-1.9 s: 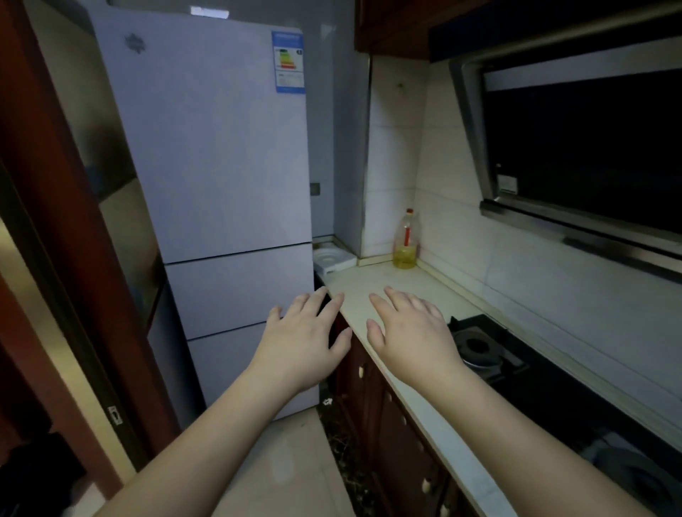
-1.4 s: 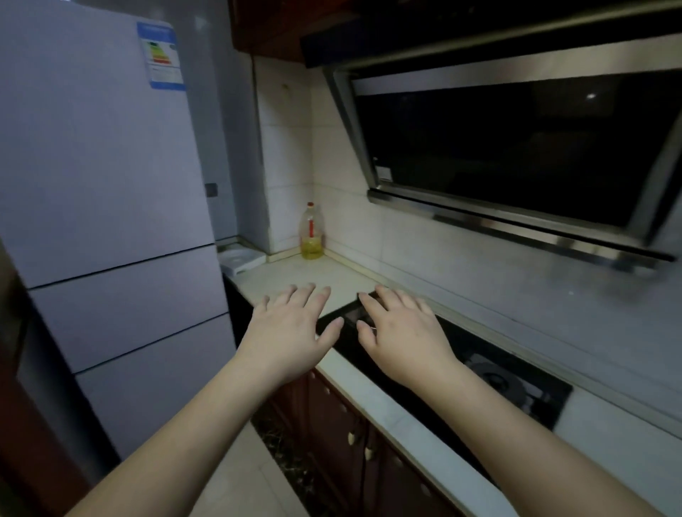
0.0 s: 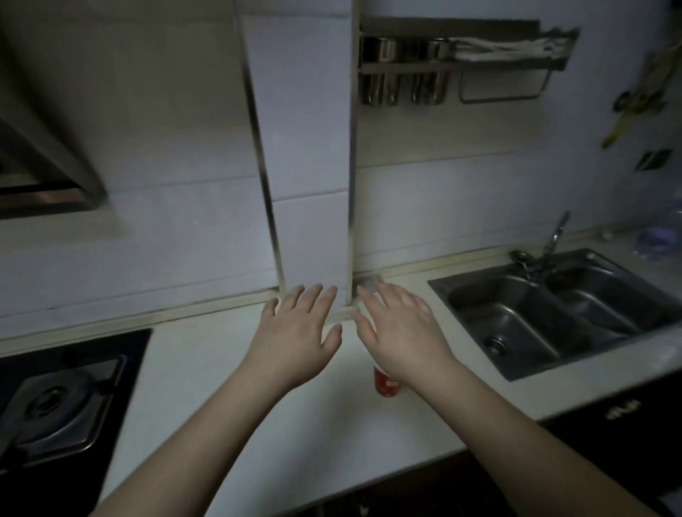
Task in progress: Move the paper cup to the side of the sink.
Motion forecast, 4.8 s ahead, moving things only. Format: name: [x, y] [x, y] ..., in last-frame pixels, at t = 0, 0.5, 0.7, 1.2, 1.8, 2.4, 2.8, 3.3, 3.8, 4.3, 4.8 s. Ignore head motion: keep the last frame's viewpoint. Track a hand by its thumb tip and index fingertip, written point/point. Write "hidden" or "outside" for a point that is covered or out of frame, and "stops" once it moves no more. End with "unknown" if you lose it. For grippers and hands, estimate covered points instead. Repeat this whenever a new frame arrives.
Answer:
red and white paper cup: [387, 378] [387, 378] [387, 378] [387, 378] [381, 376] [379, 381] [382, 378] [381, 379] [385, 355] [394, 345] [396, 338]
left hand: [339, 324]/[334, 281] [367, 336]/[361, 309] [370, 346]/[365, 321] [371, 363]/[362, 357] [371, 368]/[370, 370] [369, 371]/[375, 374] [371, 369]/[377, 372] [372, 369]/[377, 371] [376, 350]/[392, 357] [392, 346]/[398, 347] [393, 344]/[405, 349]
right hand: [358, 313]/[360, 289] [372, 321]/[378, 295] [376, 335]/[378, 311] [386, 368]/[379, 328] [386, 376]/[375, 339] [393, 379]/[378, 339] [393, 384]/[388, 337] [392, 384]/[386, 347] [396, 358]/[390, 322] [412, 349]/[403, 315] [419, 345]/[410, 307]

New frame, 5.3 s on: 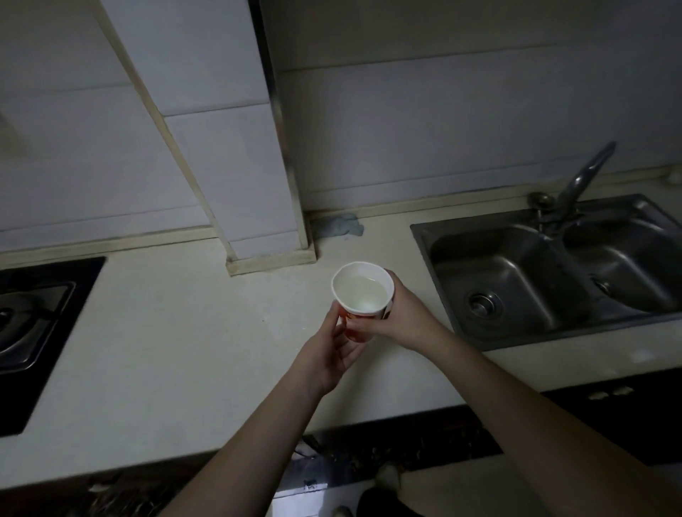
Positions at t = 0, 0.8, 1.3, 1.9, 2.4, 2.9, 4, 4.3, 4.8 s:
red and white paper cup: [362, 300] [585, 353] outside outside outside outside outside outside outside
left hand: [340, 301]/[362, 319] [560, 347]/[566, 371] outside outside outside outside outside outside outside
right hand: [349, 326]/[365, 274] [590, 387]/[623, 330] outside outside outside outside outside outside outside

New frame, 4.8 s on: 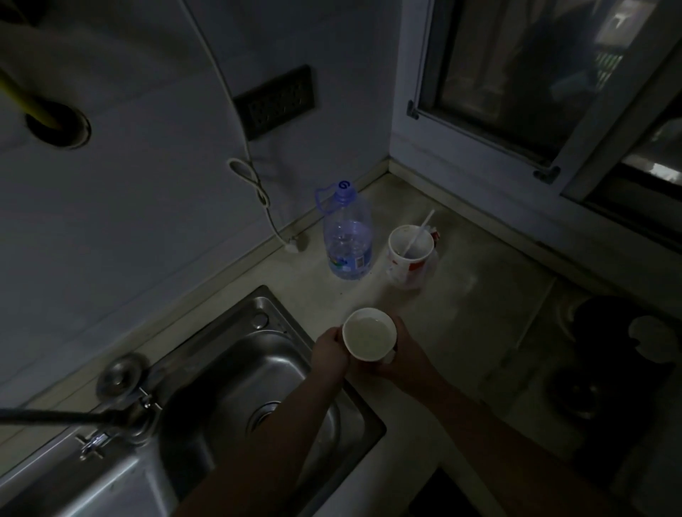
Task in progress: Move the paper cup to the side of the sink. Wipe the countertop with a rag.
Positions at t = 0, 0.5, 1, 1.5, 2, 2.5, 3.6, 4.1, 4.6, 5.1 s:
left hand: [345, 335]/[348, 333] [334, 392]/[332, 380] [295, 481]/[276, 431] outside outside outside unknown
right hand: [359, 366]/[374, 318] [367, 378]/[382, 349] [328, 458]/[330, 413] outside outside outside unknown

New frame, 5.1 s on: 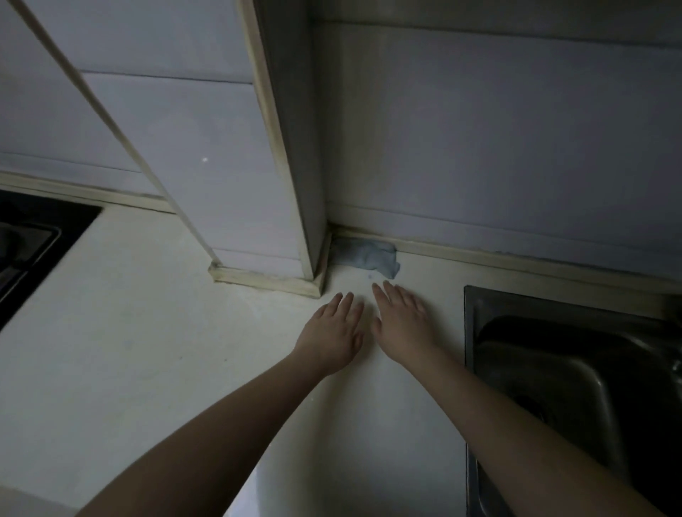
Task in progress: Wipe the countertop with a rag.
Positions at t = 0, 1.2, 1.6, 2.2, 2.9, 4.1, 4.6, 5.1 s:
blue-grey rag: [364, 256] [359, 277] [344, 313] [277, 354] [233, 405] [279, 408] [339, 389] [364, 397]
left hand: [362, 327]/[360, 296] [368, 305]/[360, 278] [330, 342]/[336, 315] [250, 390]/[266, 363] [210, 458]/[226, 428] [288, 471]/[299, 423] [350, 448]/[360, 406] [357, 436]/[376, 411]
right hand: [373, 313]/[376, 279] [366, 301]/[367, 272] [357, 339]/[359, 312] [309, 383]/[294, 348] [254, 409]/[262, 378] [283, 405]/[273, 391] [351, 388]/[331, 382] [393, 394]/[371, 378]

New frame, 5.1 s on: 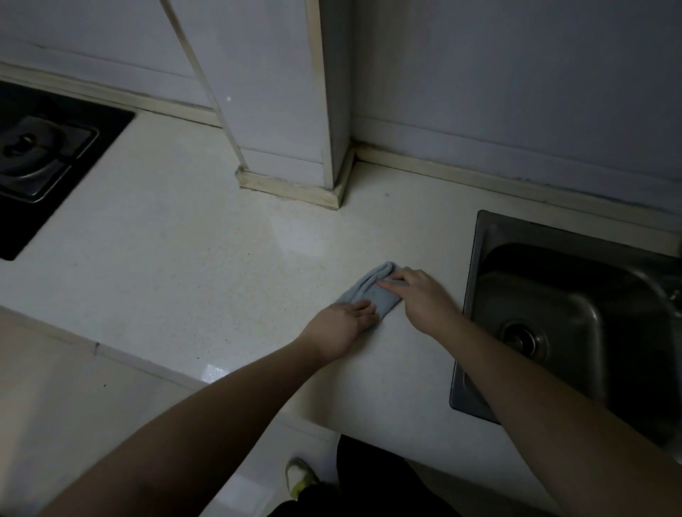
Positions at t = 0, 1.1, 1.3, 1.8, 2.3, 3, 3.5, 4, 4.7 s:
blue-grey rag: [372, 292] [332, 301] [297, 295] [249, 313] [281, 328] [348, 322] [358, 323] [369, 353] [427, 351]
left hand: [363, 320]/[381, 303] [293, 317]/[306, 311] [260, 312]/[272, 303] [220, 360]/[235, 336] [271, 387]/[286, 362] [356, 386]/[362, 360] [360, 395]/[372, 363] [365, 423]/[377, 381] [436, 414]/[439, 385]
right hand: [398, 292]/[379, 279] [346, 336]/[353, 303] [313, 328]/[318, 296] [286, 319]/[267, 297] [296, 314]/[292, 300] [355, 320]/[344, 305] [366, 318]/[356, 304] [382, 355]/[374, 331] [438, 356]/[427, 336]

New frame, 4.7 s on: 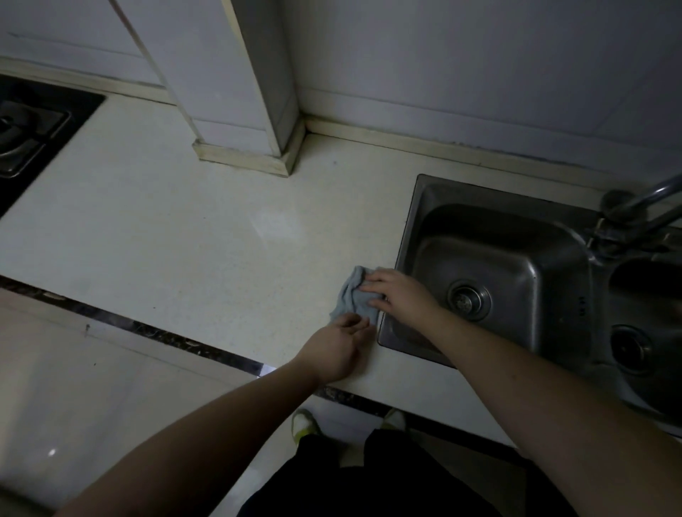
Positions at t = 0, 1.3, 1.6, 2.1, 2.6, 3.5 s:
blue-grey rag: [358, 296] [337, 303] [295, 304] [282, 285] [304, 232] [335, 147]
left hand: [359, 347]/[369, 326] [333, 331]/[328, 332] [284, 329]/[285, 312] [263, 306]/[268, 295] [289, 241]/[295, 219] [318, 149]/[326, 136]
right hand: [369, 302]/[362, 285] [358, 317]/[353, 296] [318, 336]/[319, 330] [296, 360]/[302, 321] [309, 269]/[315, 242] [338, 165]/[341, 148]

